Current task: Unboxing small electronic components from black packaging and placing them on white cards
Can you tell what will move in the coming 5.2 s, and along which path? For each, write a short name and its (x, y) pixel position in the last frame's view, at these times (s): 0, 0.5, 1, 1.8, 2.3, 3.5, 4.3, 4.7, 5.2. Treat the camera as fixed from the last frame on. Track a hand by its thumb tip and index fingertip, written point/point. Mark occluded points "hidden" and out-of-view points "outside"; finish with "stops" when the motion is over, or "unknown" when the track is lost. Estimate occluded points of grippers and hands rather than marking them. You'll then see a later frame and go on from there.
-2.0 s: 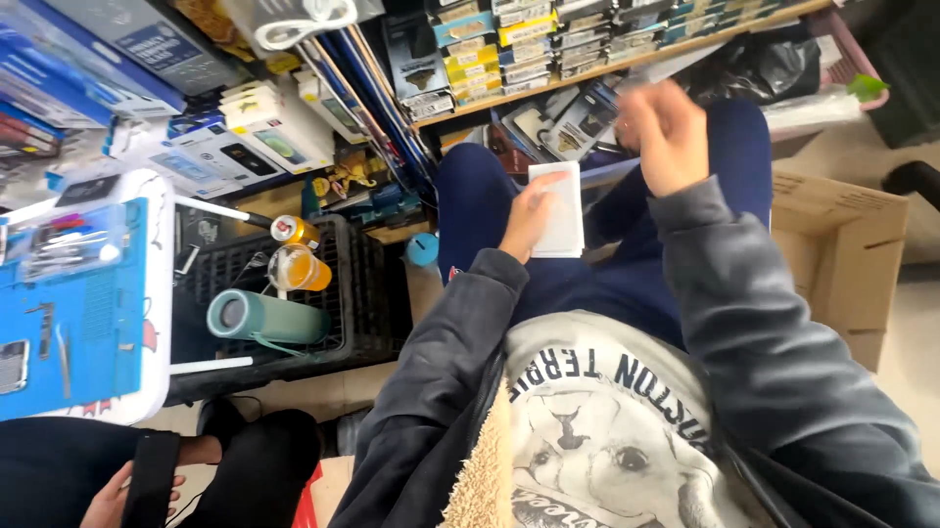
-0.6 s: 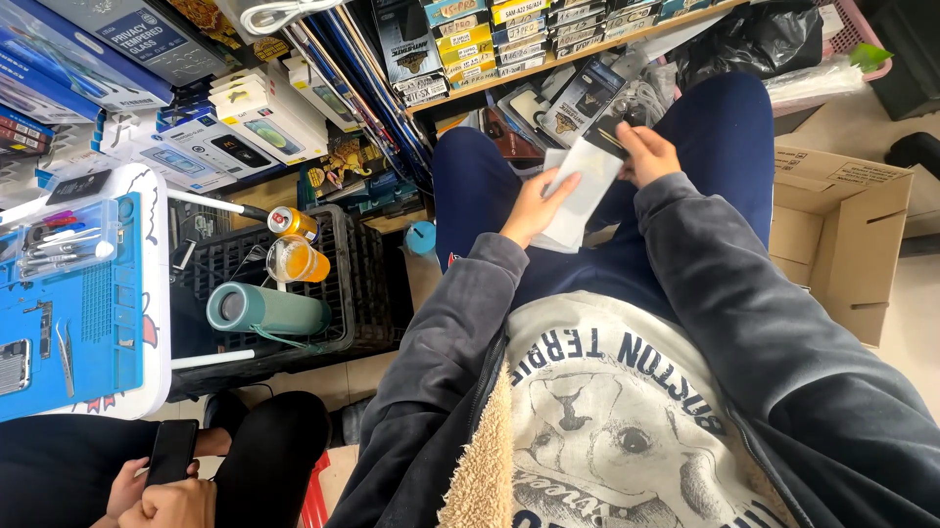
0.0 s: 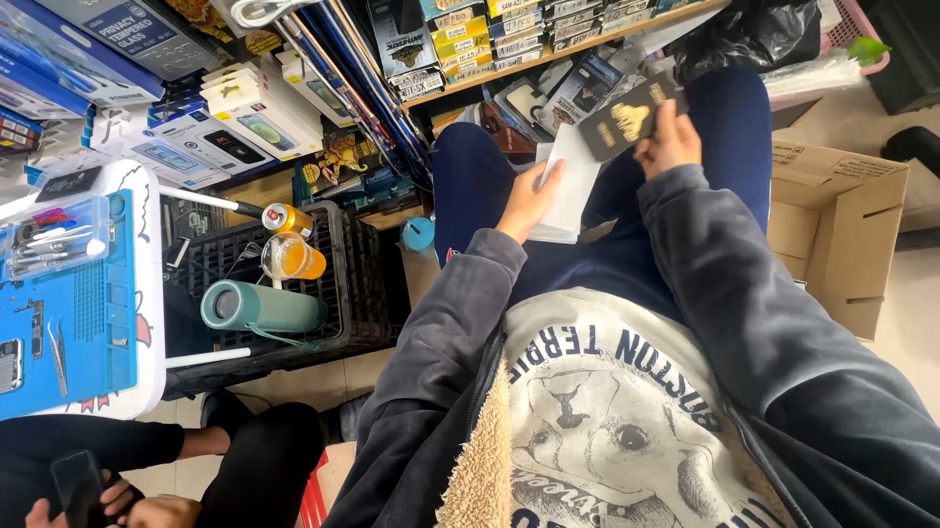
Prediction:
white paper sleeve: (570, 177) (544, 159) (547, 165) (547, 164) (545, 162) (542, 160) (545, 160) (544, 168) (548, 172)
black screen protector with gold logo: (632, 117) (590, 132) (594, 134) (594, 135) (589, 134) (581, 125) (587, 128) (588, 136) (596, 145)
right hand: (668, 100)/(662, 126) (586, 149)/(574, 124) (589, 142)/(586, 113) (611, 125)/(621, 93) (608, 130)/(609, 98) (585, 165)/(568, 154) (611, 124)/(621, 90) (604, 131)/(606, 104) (598, 133)/(597, 107)

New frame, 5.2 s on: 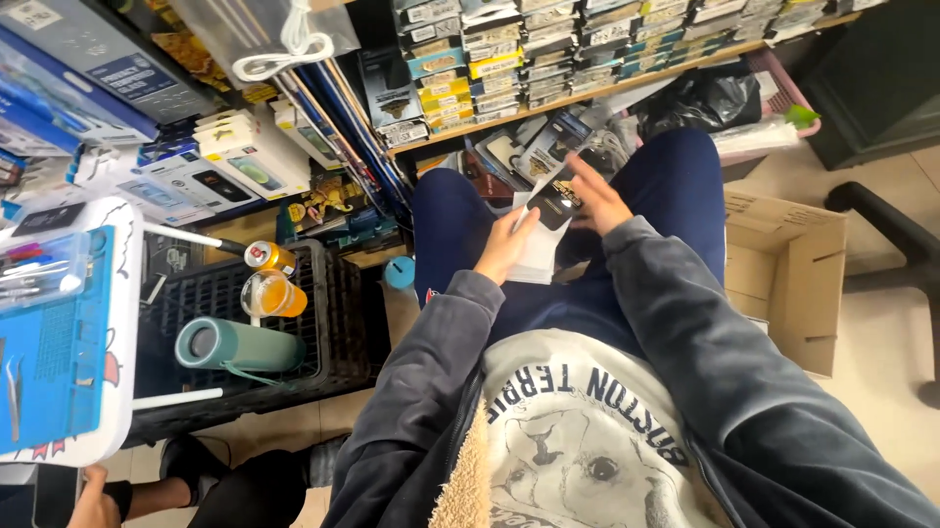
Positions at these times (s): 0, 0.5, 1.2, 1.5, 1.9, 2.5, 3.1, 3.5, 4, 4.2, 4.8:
black screen protector with gold logo: (567, 191) (566, 191) (558, 181) (559, 181) (552, 175) (567, 189) (567, 185) (566, 185) (555, 182) (551, 178) (552, 175)
left hand: (543, 209)/(547, 209) (540, 206)/(543, 204) (529, 205)/(537, 209) (530, 202)/(533, 201) (533, 198)/(534, 196) (541, 204)/(548, 206) (539, 206)/(546, 206) (541, 205)/(544, 204) (530, 205)/(528, 204) (533, 202)/(529, 199) (529, 198)/(529, 196)
right hand: (569, 180)/(568, 157) (578, 173)/(581, 147) (550, 210)/(532, 198) (576, 179)/(579, 151) (565, 185)/(554, 186) (577, 175)/(577, 151) (577, 177)/(585, 147) (580, 176)/(587, 146) (572, 181)/(572, 155) (549, 209)/(538, 196) (558, 197)/(547, 195)

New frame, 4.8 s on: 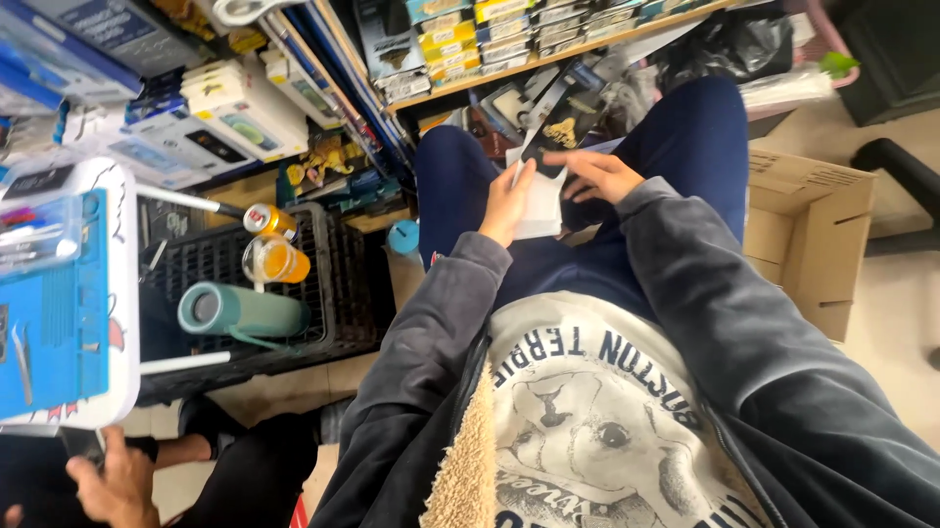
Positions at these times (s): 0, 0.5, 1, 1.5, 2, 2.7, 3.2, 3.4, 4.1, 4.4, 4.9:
black screen protector with gold logo: (562, 132) (570, 140) (565, 138) (567, 149) (574, 144) (564, 132) (563, 128) (564, 127) (567, 143) (574, 147) (578, 145)
right hand: (569, 155)/(556, 154) (568, 152)/(560, 136) (574, 145)/(567, 132) (570, 144)/(565, 123) (580, 138)/(581, 119) (557, 159)/(546, 138) (553, 171)/(540, 151) (552, 178)/(536, 173) (573, 142)/(565, 123) (570, 151)/(568, 125) (570, 157)/(573, 123)

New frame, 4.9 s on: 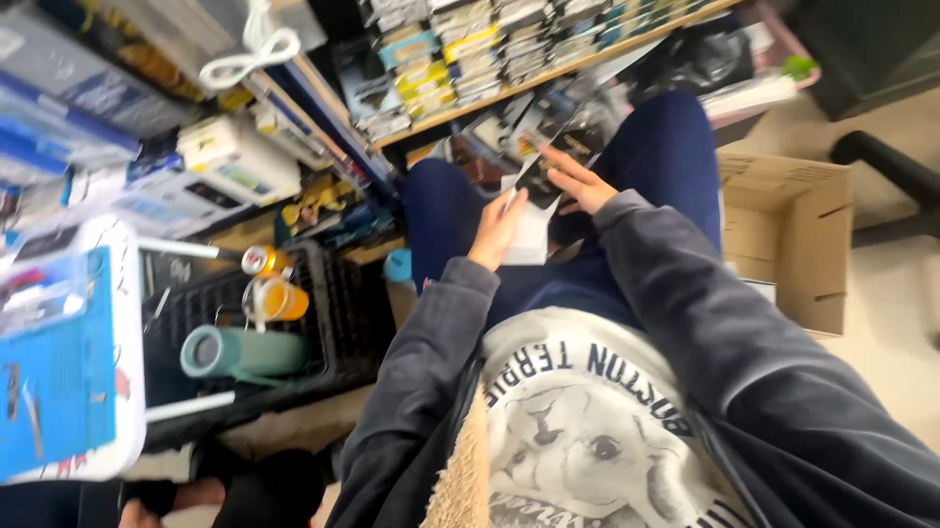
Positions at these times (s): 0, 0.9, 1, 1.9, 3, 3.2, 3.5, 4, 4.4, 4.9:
white paper sleeve: (513, 192) (507, 186) (502, 192) (499, 203) (499, 261) (503, 256) (499, 233) stops
black screen protector with gold logo: (555, 164) (554, 158) (546, 162) (552, 162) (558, 173) (578, 148) (601, 127) (602, 122) (586, 136) (572, 160)
right hand: (548, 176)/(549, 144) (574, 147)/(582, 116) (554, 176)/(549, 148) (568, 160)/(567, 142) (567, 160)/(568, 166) (590, 141)/(590, 146) (611, 149)/(619, 134) (618, 122)/(620, 136) (600, 131)/(602, 147) (579, 153)/(582, 147)

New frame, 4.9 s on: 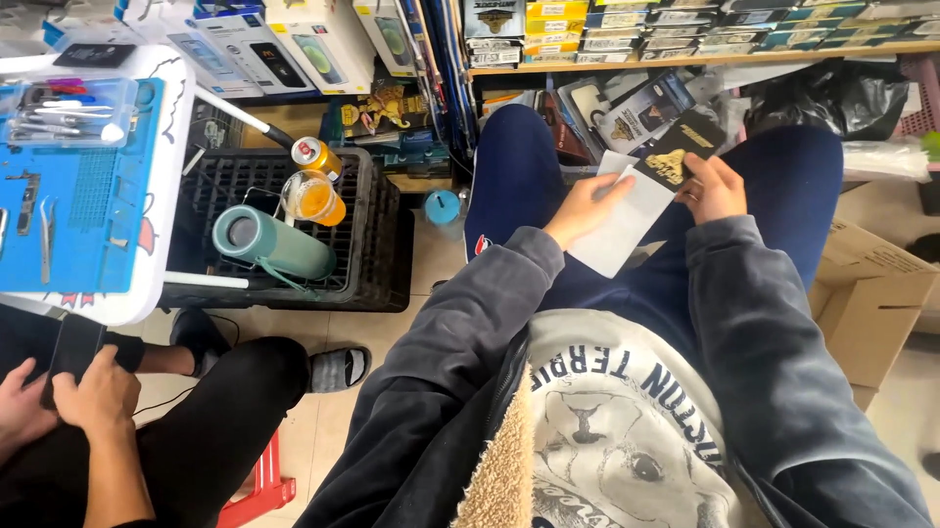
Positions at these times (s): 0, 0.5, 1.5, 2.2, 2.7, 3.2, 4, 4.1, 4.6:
stack of white sleeves: (611, 211) (604, 209) (622, 199) (602, 189) (611, 204) (600, 212) stops
white paper sleeve: (623, 221) (653, 201) hidden (800, 346) (800, 346) hidden hidden hidden hidden
black screen protector with gold logo: (674, 160) (646, 162) hidden hidden hidden hidden hidden hidden hidden
white paper sleeve: hidden hidden hidden hidden (616, 195) (616, 199) (620, 198) (615, 195) (614, 161)
black screen protector with gold logo: hidden hidden hidden hidden hidden hidden (707, 133) (721, 143) (669, 158)
left hand: (637, 179)/(635, 182) (638, 176)/(629, 180) (629, 163)/(640, 173) (604, 180)/(618, 161) (631, 183)/(626, 150) (630, 181)/(627, 185) (627, 178)/(621, 182) (622, 175)/(618, 180) (620, 169)/(620, 184)
right hand: (685, 155)/(690, 150) (655, 176)/(667, 152) unknown

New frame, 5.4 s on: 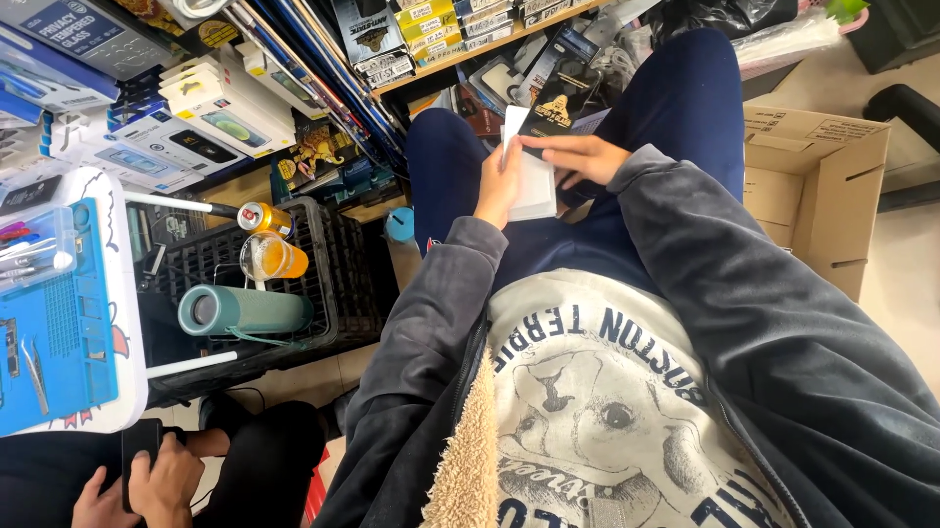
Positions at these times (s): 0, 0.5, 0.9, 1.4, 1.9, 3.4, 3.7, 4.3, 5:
black screen protector with gold logo: (557, 109) (549, 108) (552, 110) (553, 112) (561, 117) (564, 121) (551, 118) (558, 122) (572, 83)
left hand: (517, 137)/(528, 141) (516, 139)/(522, 139) (519, 138)/(526, 140) (518, 137)/(523, 139) (529, 138)/(532, 142) (528, 144)/(535, 151) (518, 140)/(526, 143) (521, 146)/(525, 163) (534, 136)/(541, 147)
right hand: (543, 147)/(529, 130) (545, 152)/(532, 138) (554, 131)/(546, 112) (565, 122)/(559, 96) (572, 114)/(577, 73) (576, 106)/(586, 71) (549, 135)/(542, 116) (571, 98)/(575, 67) (562, 84)/(563, 79)

